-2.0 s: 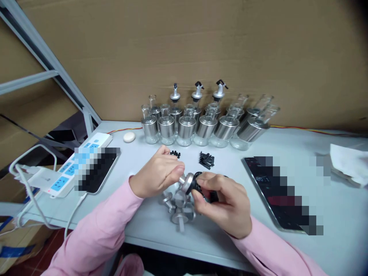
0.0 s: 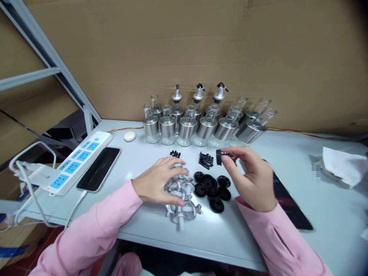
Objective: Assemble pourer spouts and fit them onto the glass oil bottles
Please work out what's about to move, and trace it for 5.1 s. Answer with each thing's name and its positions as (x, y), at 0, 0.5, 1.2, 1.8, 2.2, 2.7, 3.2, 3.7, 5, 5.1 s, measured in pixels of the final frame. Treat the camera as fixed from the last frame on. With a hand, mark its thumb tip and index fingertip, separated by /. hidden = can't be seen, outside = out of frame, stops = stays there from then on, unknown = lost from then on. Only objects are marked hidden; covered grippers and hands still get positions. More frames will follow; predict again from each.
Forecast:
silver pourer spout body: (175, 185) (176, 194) (176, 193) (176, 189) hidden hidden hidden hidden hidden hidden
black pourer stopper: (221, 157) (215, 172) (213, 175) hidden hidden hidden hidden hidden hidden hidden
glass oil bottle with steel sleeve: (177, 118) (177, 118) (177, 118) (177, 118) (177, 118) (177, 118) (177, 108) (213, 121) (228, 166) (225, 171)
silver pourer spout body: (177, 95) (177, 95) (177, 95) (177, 95) (177, 95) (177, 95) (174, 82) (183, 82) (218, 167) (224, 176)
black pourer lever: (178, 87) (178, 87) (178, 87) (178, 87) (178, 87) (178, 87) (173, 74) (165, 72) (205, 161) (213, 182)
black pourer stopper: (177, 101) (177, 101) (177, 101) (177, 101) (177, 101) (177, 101) (182, 98) (197, 89) hidden hidden
left hand: (187, 206)/(188, 178) (186, 211)/(188, 192) (185, 206)/(187, 193) (187, 197)/(187, 185) (176, 169)/(178, 170) (171, 105)/(160, 80) (178, 87)/(175, 73) (200, 93)/(171, 68) (303, 195)/(240, 186) (281, 196)/(239, 185)
right hand: (223, 157)/(221, 154) (216, 172)/(214, 172) (214, 174)/(210, 175) (205, 172)/(204, 168) (199, 178)/(196, 174) (209, 161)/(205, 160) (210, 159)/(207, 155) (205, 143)/(234, 113) unknown

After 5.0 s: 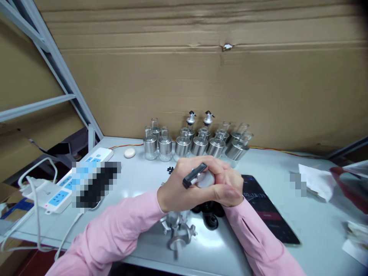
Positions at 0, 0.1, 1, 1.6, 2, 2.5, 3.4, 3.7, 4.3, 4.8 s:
glass oil bottle with steel sleeve: (212, 179) (214, 185) (210, 168) (163, 140) (169, 137) stops
silver pourer spout body: (204, 179) (210, 187) (196, 161) (154, 128) (164, 138) (166, 136) (196, 176) (196, 175) (202, 172) (189, 161)
black pourer lever: (194, 175) (201, 191) (192, 163) (150, 130) (161, 140) (168, 138) (200, 172) (202, 174) (202, 167) (212, 165)
left hand: (249, 194)/(218, 192) (243, 198)/(219, 193) (213, 163)/(207, 158) (165, 128)/(162, 127) (170, 137)/(169, 136) (169, 137)/(166, 129) (207, 193)/(196, 188) (210, 168)/(194, 181) (215, 185)/(198, 189) (194, 171)/(188, 174)

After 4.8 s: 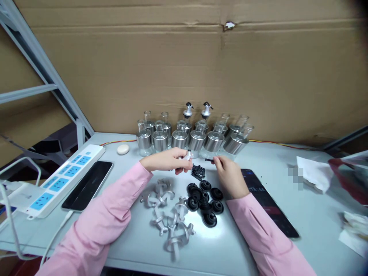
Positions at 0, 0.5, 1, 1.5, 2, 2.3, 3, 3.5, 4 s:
silver pourer spout body: (187, 156) (185, 155) (168, 159) (160, 171) (165, 173) (167, 174) (180, 176) (180, 184) (183, 184)
black pourer lever: (210, 160) (209, 168) (201, 165) hidden hidden hidden hidden hidden hidden
small black spout cap: hidden (188, 152) (170, 153) (163, 163) (171, 166) (173, 168) (190, 172) hidden hidden
left hand: (192, 167)/(186, 171) (194, 162)/(186, 163) (177, 160)/(175, 159) (167, 170)/(161, 162) (170, 174)/(170, 165) (172, 176)/(174, 169) (187, 177)/(186, 176) (187, 184)/(187, 183) (188, 185)/(188, 183)
right hand: (214, 156)/(213, 165) (211, 166)/(209, 169) (205, 167)/(199, 165) (203, 167)/(197, 165) (202, 167)/(195, 163) (200, 169)/(193, 168) (192, 174)/(187, 173) (187, 178)/(187, 184) (189, 176)/(193, 191)

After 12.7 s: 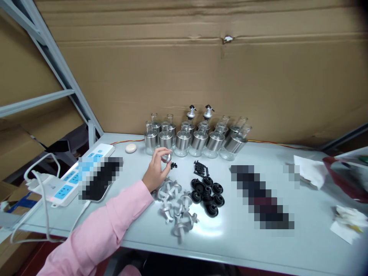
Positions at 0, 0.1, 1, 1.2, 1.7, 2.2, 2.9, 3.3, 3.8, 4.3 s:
silver pourer spout body: (167, 157) (171, 159) (188, 182) (186, 185) (188, 185) (186, 180) (188, 185) (186, 175) (177, 182) (178, 194)
black pourer stopper: hidden hidden hidden hidden hidden (196, 182) (195, 185) (192, 176) (212, 162) (209, 173)
left hand: (169, 161)/(170, 153) (174, 164)/(170, 162) (193, 187)/(196, 175) (191, 191)/(196, 174) (196, 196)/(196, 176) (195, 191)/(193, 176) (196, 195)/(194, 176) (191, 185)/(191, 171) (184, 184)/(185, 179) (190, 216)/(188, 192)

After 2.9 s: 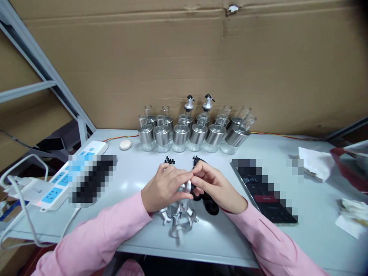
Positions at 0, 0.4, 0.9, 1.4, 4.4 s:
silver pourer spout body: (186, 186) (183, 176) (174, 182) (175, 195) hidden
black pourer stopper: (193, 186) (190, 177) (212, 161) (209, 171) hidden
glass oil bottle with fitted pourer: (188, 120) (188, 120) (188, 120) (188, 120) (280, 187)
left hand: (194, 199)/(192, 176) (189, 187)/(189, 170) (181, 184)/(182, 179) (188, 220)/(186, 193) unknown
right hand: (191, 177)/(194, 178) (190, 178)/(194, 180) (214, 166)/(215, 163) (209, 163)/(211, 168) (316, 112)/(282, 124)

